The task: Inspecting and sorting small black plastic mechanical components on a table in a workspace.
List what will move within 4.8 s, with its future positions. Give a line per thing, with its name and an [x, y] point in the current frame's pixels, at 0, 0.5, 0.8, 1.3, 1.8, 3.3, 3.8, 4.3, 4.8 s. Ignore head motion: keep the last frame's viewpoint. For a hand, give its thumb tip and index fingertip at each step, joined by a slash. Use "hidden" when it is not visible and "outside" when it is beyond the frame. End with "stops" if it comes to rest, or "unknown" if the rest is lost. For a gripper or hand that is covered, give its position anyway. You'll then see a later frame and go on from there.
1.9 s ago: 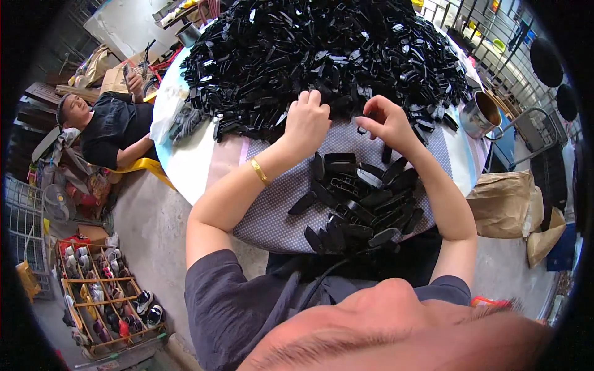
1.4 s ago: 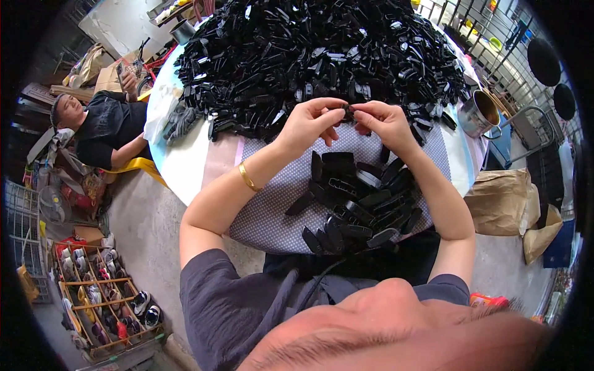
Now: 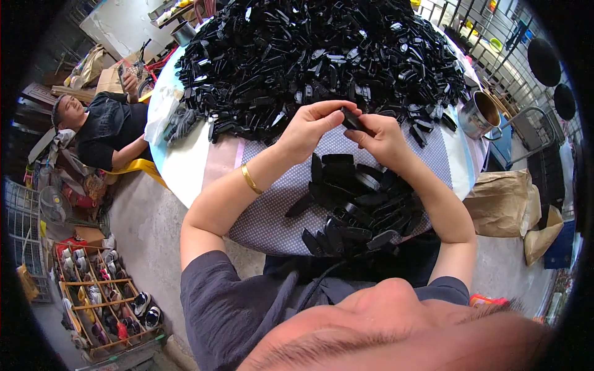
black plastic clip: [353, 121] [388, 151] stops
left hand: [340, 114]/[352, 105] [347, 125]/[355, 113] [366, 145]/[377, 133] [349, 118]/[353, 107] [343, 113]/[345, 97] [349, 123]/[347, 111] [350, 118]/[351, 95] [346, 112]/[348, 98] [349, 109]/[354, 96]
right hand: [345, 135]/[348, 127] [363, 120]/[362, 105] [385, 86]/[384, 77] [367, 116]/[358, 99] [361, 119]/[356, 101] [385, 86]/[391, 83] [364, 115]/[364, 98] [361, 119]/[358, 102] [359, 119]/[361, 103]

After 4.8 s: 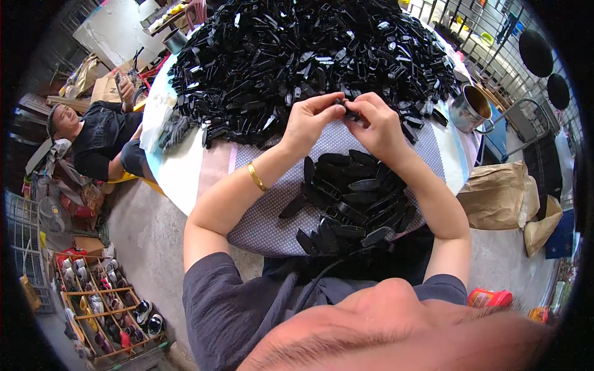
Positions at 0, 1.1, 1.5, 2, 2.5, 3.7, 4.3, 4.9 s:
black plastic clip: hidden hidden [341, 123] [344, 108] [347, 106] hidden hidden hidden
left hand: [339, 109]/[343, 96] [336, 120]/[336, 110] [339, 131]/[336, 119] [343, 113]/[346, 102] [338, 108]/[339, 94] [368, 126]/[366, 118] [349, 110]/[346, 103] [341, 107]/[343, 91]
right hand: [349, 119]/[350, 103] [389, 79]/[395, 74] [391, 81]/[400, 79] [371, 98]/[369, 83] [354, 116]/[352, 101] [378, 92]/[380, 85] [376, 92]/[380, 83] [353, 114]/[354, 103]

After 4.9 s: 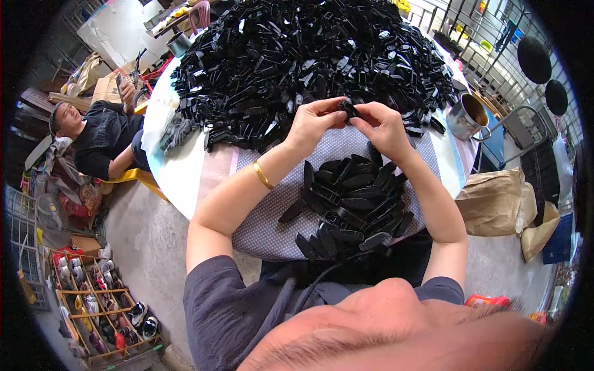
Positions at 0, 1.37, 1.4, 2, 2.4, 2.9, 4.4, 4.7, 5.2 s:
left hand: [341, 115]/[343, 99] [387, 114]/[382, 110] [384, 110]/[380, 105] [346, 107]/[343, 100] [348, 116]/[345, 100] [334, 98]/[343, 100] [345, 111]/[353, 103] [357, 153]/[364, 143] [332, 179]/[343, 147]
right hand: [352, 122]/[354, 111] [395, 100]/[398, 88] [394, 99]/[398, 87] [357, 111]/[349, 101] [353, 119]/[348, 110] [364, 116]/[355, 101] [352, 130]/[351, 119] [399, 120]/[397, 122] [387, 149]/[368, 134]

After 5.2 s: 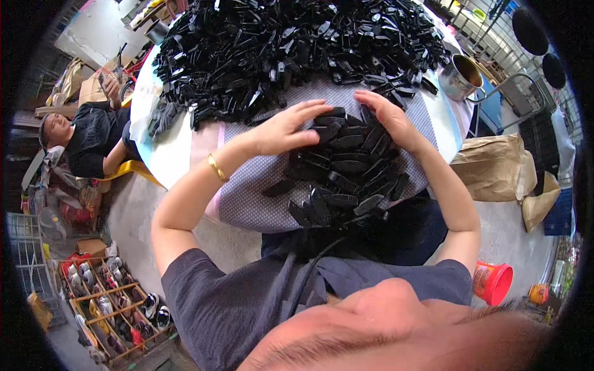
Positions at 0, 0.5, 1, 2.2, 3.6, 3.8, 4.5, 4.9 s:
small heap of black plastic clips: [345, 167] [381, 192] hidden hidden hidden hidden hidden hidden
black plastic piece: hidden hidden hidden hidden [362, 141] [369, 153] [381, 146] hidden
black plastic piece: hidden hidden hidden hidden hidden hidden [350, 147] [372, 167]
left hand: [321, 143]/[331, 110] [366, 207]/[370, 172] [342, 215]/[355, 197] [305, 115]/[292, 80] [306, 84]/[327, 69] [286, 75]/[294, 59] [349, 134]/[363, 110] [347, 125]/[353, 111]
right hand: [376, 110]/[357, 96] [392, 179]/[375, 151] [399, 225]/[392, 211] [298, 8]/outside [382, 120]/[373, 103] [376, 156]/[365, 144] [377, 151]/[375, 120] [377, 174]/[367, 153]

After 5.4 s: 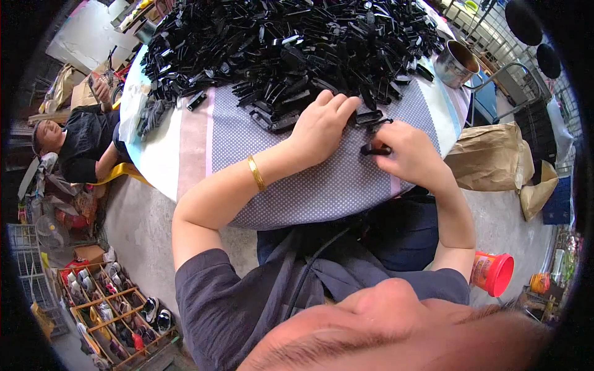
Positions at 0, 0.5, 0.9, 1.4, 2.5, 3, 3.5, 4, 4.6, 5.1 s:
black plastic clip: hidden [341, 113] [351, 118] [356, 114] [368, 163] stops
black plastic clip: hidden hidden hidden hidden [345, 110] [351, 130] [354, 113] [358, 116] [361, 119] [349, 160]
left hand: [337, 123]/[353, 105] [346, 128]/[347, 105] [350, 130]/[354, 110] [345, 110]/[356, 98] [333, 117]/[332, 103] [351, 139]/[353, 123] [351, 125]/[352, 106] [344, 114]/[348, 95] [350, 120]/[361, 111] [351, 146]/[347, 127]
right hand: [379, 156]/[379, 143] [380, 125]/[376, 110] [369, 116]/[361, 110] [363, 119]/[360, 121] [370, 124]/[369, 110] [386, 115]/[382, 92] [364, 128]/[365, 113] [364, 130]/[365, 115] [354, 138]/[356, 123] [362, 130]/[360, 117]

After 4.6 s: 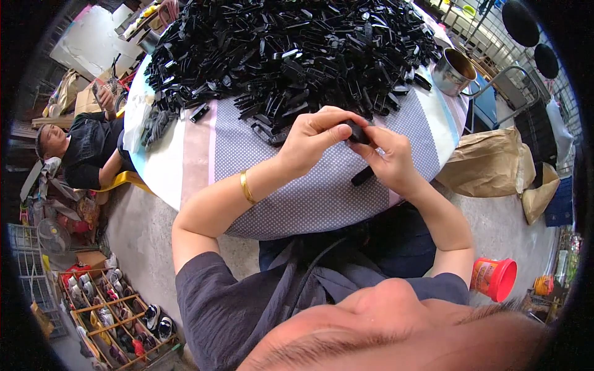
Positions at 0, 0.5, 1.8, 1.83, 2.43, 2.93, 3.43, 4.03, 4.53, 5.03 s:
black plastic clip: [356, 133] [346, 173] stops
black plastic clip: hidden hidden [350, 123] [349, 123] [353, 131] [351, 204] stops
left hand: [348, 133]/[358, 123] [349, 158]/[345, 139] [339, 129]/[343, 110] [339, 130]/[344, 110] [342, 126]/[352, 114] [346, 144]/[347, 137] [332, 126]/[340, 113] [347, 128]/[350, 107] [343, 125]/[349, 109] [344, 122]/[354, 112]
right hand: [352, 149]/[354, 135] [360, 141]/[358, 128] [356, 136]/[355, 117] [356, 136]/[355, 117] [351, 146]/[350, 132] [371, 137]/[374, 122] [372, 121]/[365, 112] [363, 120]/[356, 112] [363, 122]/[356, 112] [351, 138]/[351, 125]

